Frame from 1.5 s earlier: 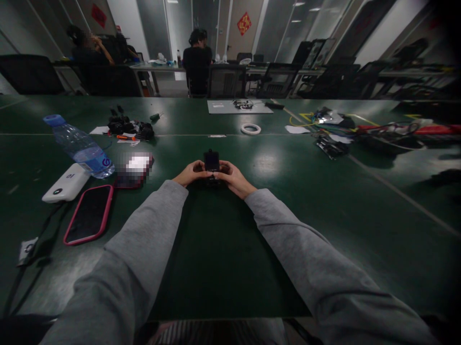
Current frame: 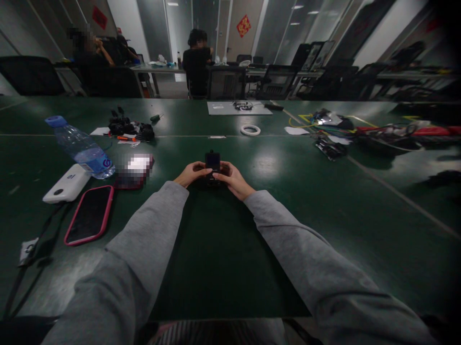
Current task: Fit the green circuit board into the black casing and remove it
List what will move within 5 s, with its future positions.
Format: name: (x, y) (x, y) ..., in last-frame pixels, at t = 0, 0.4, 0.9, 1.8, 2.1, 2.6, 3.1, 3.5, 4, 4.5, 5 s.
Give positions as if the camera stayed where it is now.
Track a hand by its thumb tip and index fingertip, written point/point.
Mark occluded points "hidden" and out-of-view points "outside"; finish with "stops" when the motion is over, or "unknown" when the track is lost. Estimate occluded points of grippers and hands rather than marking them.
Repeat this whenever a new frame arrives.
black plastic casing: (212, 167) (211, 167) (211, 167) (214, 167) (207, 172) (211, 171) (219, 166) (199, 169) (200, 168) (201, 169) (204, 164)
green circuit board with small screen: (212, 168) (211, 168) (211, 168) (208, 165) (207, 163) (210, 168) (217, 166) (210, 167) (201, 168) (202, 169) (199, 174)
left hand: (211, 171)/(207, 168) (211, 171)/(207, 168) (212, 171)/(207, 167) (212, 170)/(207, 164) (209, 172)/(204, 163) (207, 178)/(204, 163) (205, 159)/(208, 161) (185, 153)/(206, 156) (189, 151)/(208, 157) (186, 152)/(211, 158) (183, 154)/(210, 157)
right hand: (215, 176)/(218, 164) (214, 176)/(218, 164) (214, 176)/(218, 164) (217, 176)/(217, 159) (210, 181)/(209, 162) (228, 161)/(220, 165) (221, 165)/(225, 159) (199, 185)/(201, 165) (198, 188)/(200, 167) (199, 186)/(207, 162) (210, 176)/(210, 160)

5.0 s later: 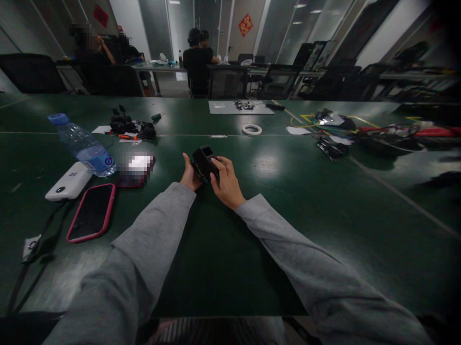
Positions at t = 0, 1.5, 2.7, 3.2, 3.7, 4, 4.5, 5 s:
black plastic casing: (206, 163) (217, 163) hidden hidden (364, 187) stops
green circuit board with small screen: (201, 172) (204, 169) (200, 167) (201, 168) (200, 167) (198, 168) (207, 164) (223, 163)
right hand: (213, 175)/(212, 159) (223, 164)/(220, 162) unknown

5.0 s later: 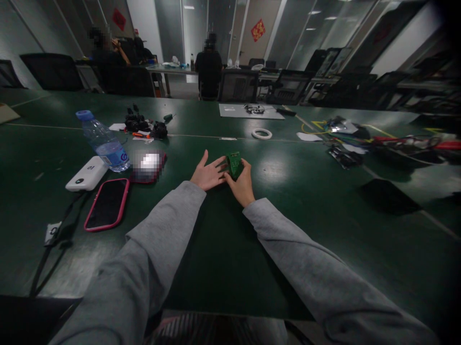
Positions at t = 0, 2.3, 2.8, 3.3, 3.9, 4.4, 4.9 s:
black plastic casing: (388, 197) (388, 197) (361, 183) (348, 177) (225, 164) stops
green circuit board with small screen: (234, 165) hidden hidden (349, 177) (225, 165) stops
left hand: (207, 151)/(229, 156) (214, 153)/(228, 156) (214, 153)/(228, 157) (214, 153)/(226, 156) (225, 166)/(224, 161) (221, 165)/(218, 159) (223, 169)/(219, 160)

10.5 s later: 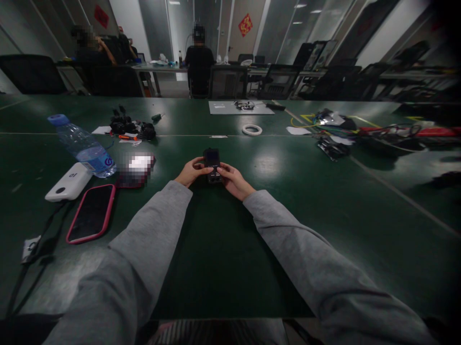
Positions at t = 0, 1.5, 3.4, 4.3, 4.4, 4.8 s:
black plastic casing: (212, 166) (200, 167) (202, 168) (195, 168) stops
green circuit board with small screen: (212, 167) (198, 163) hidden hidden hidden hidden
left hand: (212, 169)/(207, 158) (191, 149)/(209, 156) unknown
right hand: (218, 169)/(218, 164) (215, 165)/(217, 161) (201, 175)/(203, 162) (191, 182)/(194, 157) (191, 182)/(196, 156) (192, 181)/(199, 155)

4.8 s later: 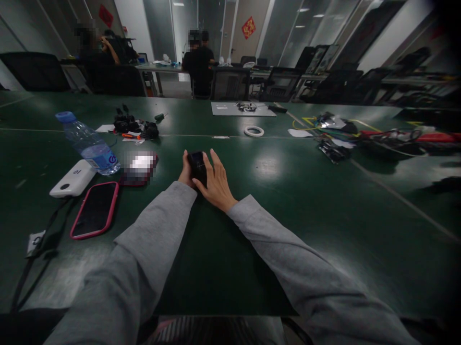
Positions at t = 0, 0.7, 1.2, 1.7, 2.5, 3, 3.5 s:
black plastic casing: (198, 167) (211, 161) (212, 160) (221, 160) (374, 179) (373, 183) (372, 190)
right hand: (195, 180)/(203, 155) (220, 162)/(217, 158) (217, 163)/(220, 153) (213, 167)/(227, 156) (357, 183)/(378, 176) unknown

